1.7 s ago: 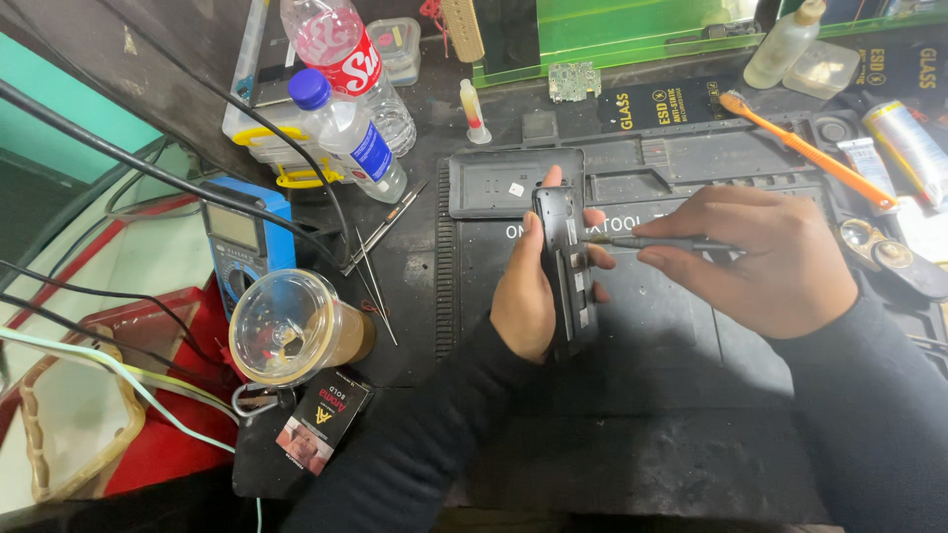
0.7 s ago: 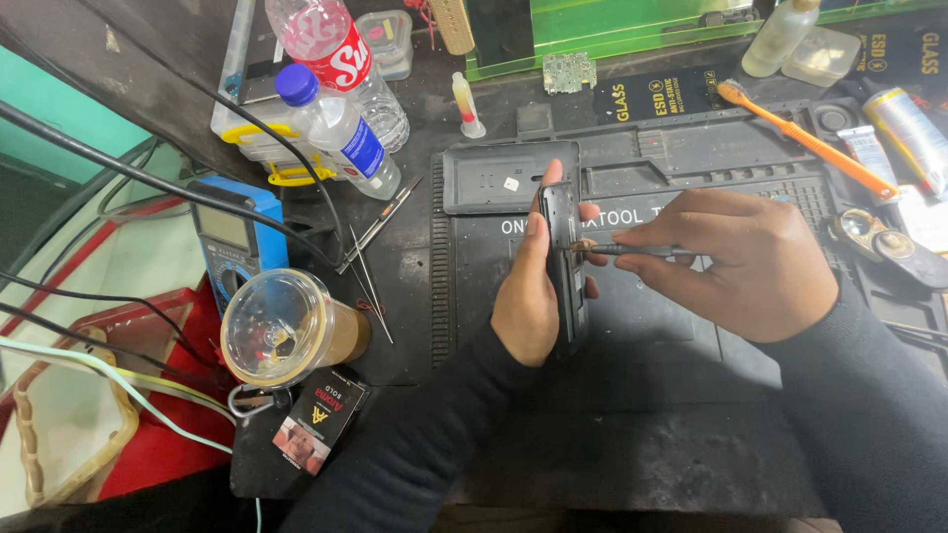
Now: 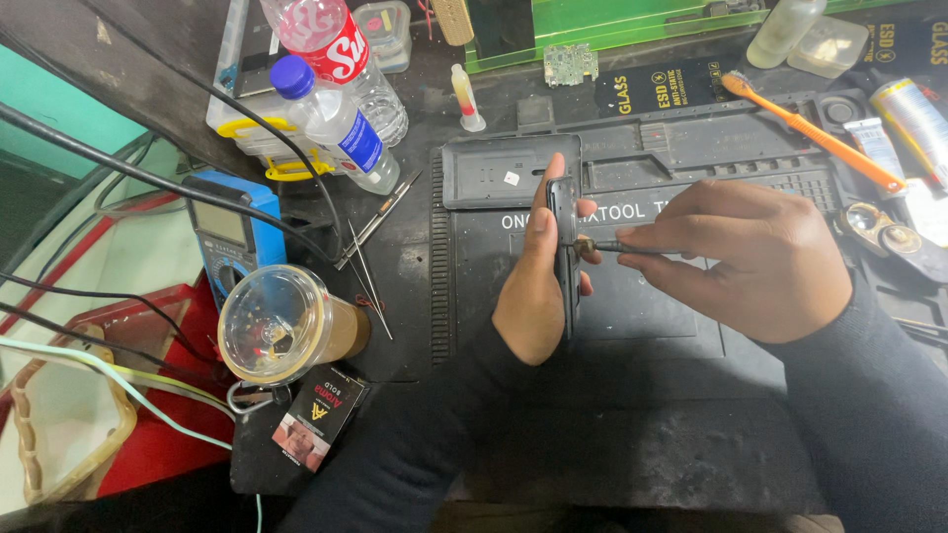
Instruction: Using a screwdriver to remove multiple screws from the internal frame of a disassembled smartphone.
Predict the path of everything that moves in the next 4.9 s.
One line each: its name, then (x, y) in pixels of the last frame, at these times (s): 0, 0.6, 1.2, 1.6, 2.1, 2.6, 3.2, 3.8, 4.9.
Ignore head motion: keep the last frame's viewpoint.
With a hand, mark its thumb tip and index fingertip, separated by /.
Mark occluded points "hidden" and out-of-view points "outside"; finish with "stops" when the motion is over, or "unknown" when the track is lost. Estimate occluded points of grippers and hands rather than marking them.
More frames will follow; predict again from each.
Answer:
black smartphone without back cover: (563, 261) (562, 264) (565, 263) (564, 264) (564, 269) (609, 305) (644, 322) (642, 318) (540, 227)
dark precision screwdriver: (643, 247) (642, 252) (646, 244) (644, 247) (662, 225) (671, 205) (522, 155) hidden (641, 217)
left hand: (537, 214)/(553, 163) (538, 213)/(552, 165) (535, 214)/(555, 167) (536, 214)/(554, 168) (516, 207)/(549, 174) (615, 291)/(615, 215) (648, 298)/(644, 231) (640, 289)/(643, 232) (486, 201)/(564, 161)
right hand: (630, 255)/(628, 241) (642, 259)/(632, 217) (633, 258)/(633, 237) (625, 260)/(626, 240) (649, 230)/(655, 215) (662, 200)/(673, 196) (506, 166)/(513, 151) (481, 172)/(513, 182) (660, 223)/(636, 203)

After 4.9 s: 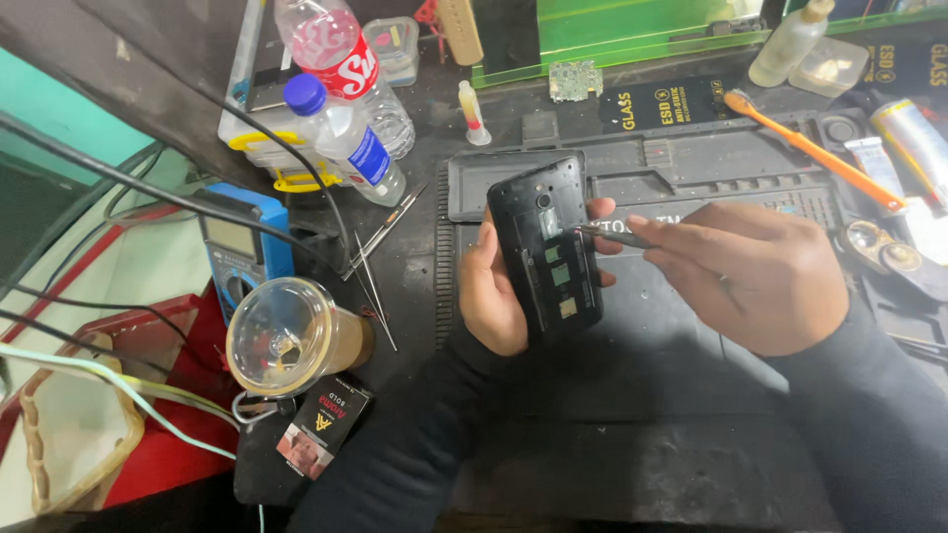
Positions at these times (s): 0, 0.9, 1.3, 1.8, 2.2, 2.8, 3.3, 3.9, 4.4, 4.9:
black smartphone without back cover: (545, 250) (558, 253) (559, 253) (583, 262) (574, 263) (577, 262) (576, 261) (572, 261) (555, 260) (574, 288)
dark precision screwdriver: (644, 243) (654, 257) (655, 255) (647, 262) (655, 265) (659, 259) (663, 260) (659, 258) (672, 245) (658, 238)
left hand: (492, 224)/(569, 185) (519, 238)/(559, 194) (521, 236)/(561, 194) (566, 247)/(596, 222) (556, 235)/(584, 215) (563, 236)/(583, 220) (561, 234)/(586, 217) (556, 232)/(580, 213) (526, 218)/(557, 200) (530, 231)/(607, 243)
right hand: (662, 249)/(639, 230) (649, 258)/(652, 245) (649, 261)/(650, 247) (661, 250)/(664, 262) (617, 289)/(644, 237) (642, 264)/(645, 244) (639, 269)/(647, 254) (635, 273)/(643, 243) (645, 253)/(651, 235) (675, 243)/(660, 236)

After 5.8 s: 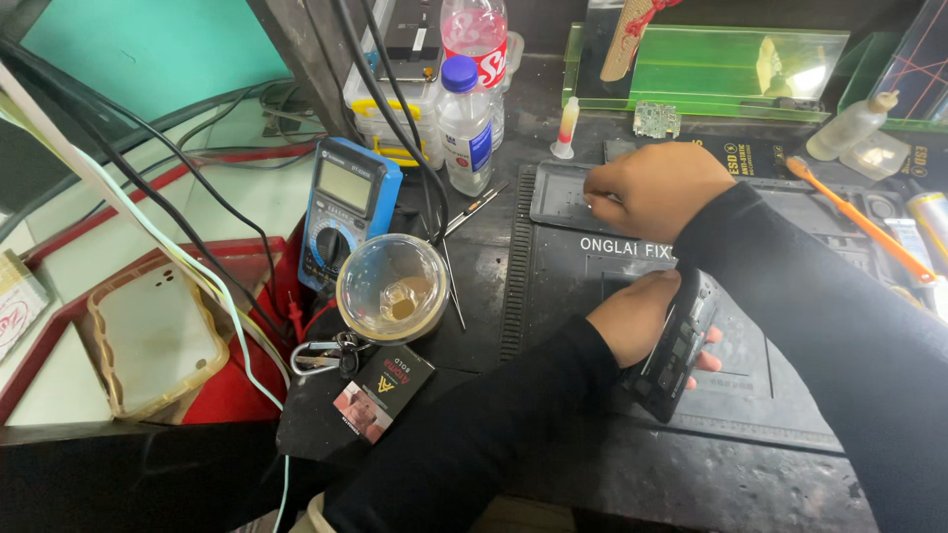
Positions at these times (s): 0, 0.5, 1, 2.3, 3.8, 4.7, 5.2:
black smartphone without back cover: (677, 341) (671, 320) (649, 265) (689, 250) (674, 265) (647, 264) (656, 262)
dark precision screwdriver: (701, 195) (675, 155) (763, 233) (743, 264) (755, 276) (757, 273) (746, 268)
left hand: (684, 275)/(685, 281) (658, 253)/(704, 284) (609, 233)/(675, 213) (681, 251)/(684, 219) (603, 266)/(665, 224) (571, 233)/(647, 211) (584, 236)/(658, 211)
right hand: (594, 197)/(599, 194) (683, 180)/(666, 154) (807, 262)/(759, 215) (758, 274)/(750, 269) (732, 280)/(758, 243) (740, 275)/(754, 263) (738, 273)/(741, 262)

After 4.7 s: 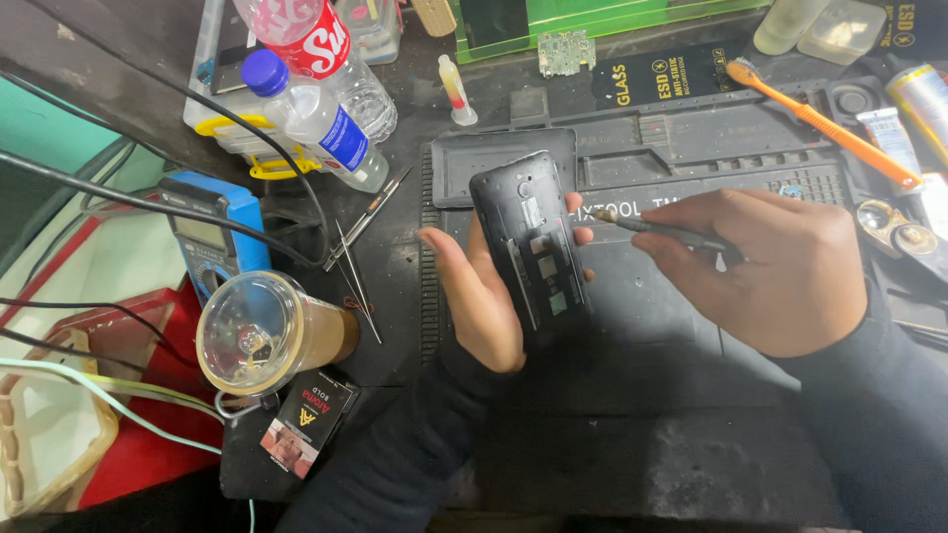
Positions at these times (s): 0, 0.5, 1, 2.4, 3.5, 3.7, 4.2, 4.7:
black smartphone without back cover: (530, 247) (535, 246) (535, 246) (552, 250) (549, 260) (547, 261) (548, 258) (535, 251)
dark precision screwdriver: (664, 231) (646, 230) (646, 233) (654, 246) (646, 231) (636, 232) (627, 236) (645, 238)
left hand: (424, 235)/(528, 181) (434, 237)/(535, 180) (432, 238)/(534, 177) (477, 262)/(563, 212) (423, 220)/(566, 199) (426, 219)/(566, 200) (426, 220)/(565, 194) (432, 227)/(549, 184)
right hand: (644, 237)/(659, 220) (639, 236)/(638, 224) (637, 237)/(636, 225) (623, 253)/(650, 222) (648, 227)/(642, 215) (638, 232)/(633, 218) (634, 240)/(628, 227) (646, 231)/(638, 229)

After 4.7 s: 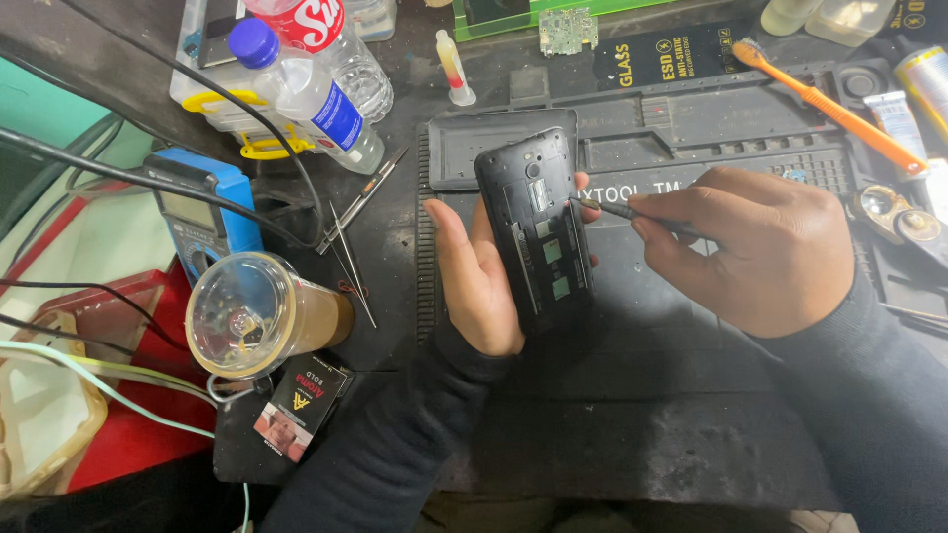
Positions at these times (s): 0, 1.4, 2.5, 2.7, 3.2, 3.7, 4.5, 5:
black smartphone without back cover: (536, 231) (551, 226) (555, 222) (556, 224) (552, 223) (538, 228) stops
left hand: (431, 205)/(551, 163) (499, 219)/(565, 188) (499, 217)/(563, 185) (501, 219)/(566, 185) (496, 213)/(564, 187) (476, 204)/(544, 165) (446, 196)/(561, 164) (444, 196)/(561, 164)
right hand: (650, 212)/(642, 210) (638, 235)/(648, 214) (654, 214)/(633, 228) (645, 212)/(650, 202) (632, 222)/(647, 201) (627, 219)/(644, 209) (629, 213)/(644, 206) (633, 206)/(647, 204)

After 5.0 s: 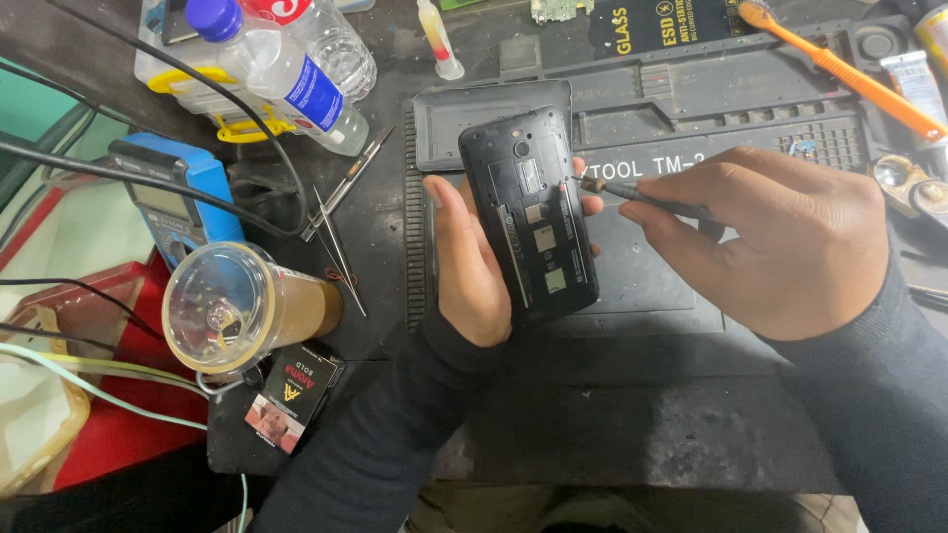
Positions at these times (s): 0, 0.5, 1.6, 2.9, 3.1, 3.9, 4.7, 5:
black smartphone without back cover: (530, 216) (529, 213) (510, 222) (517, 200) (523, 201) (528, 208) stops
dark precision screwdriver: (652, 198) (664, 191) (629, 251) stops
silver metal tweezers: hidden hidden (846, 173) (672, 187) (669, 188) (676, 183) (671, 190) (666, 190)
left hand: (428, 183)/(555, 144) (424, 184)/(550, 140) (385, 166)/(540, 137) (551, 203)/(525, 138) (555, 206)/(529, 139) (563, 204)/(559, 148) (565, 208)/(563, 156) (555, 201)/(563, 151)
right hand: (633, 189)/(648, 186) (636, 186)/(662, 181) (886, 183)/(884, 199) (637, 184)/(638, 172) (630, 184)/(629, 177) (640, 177)/(641, 172) (629, 176)/(631, 178) (622, 185)/(627, 175)

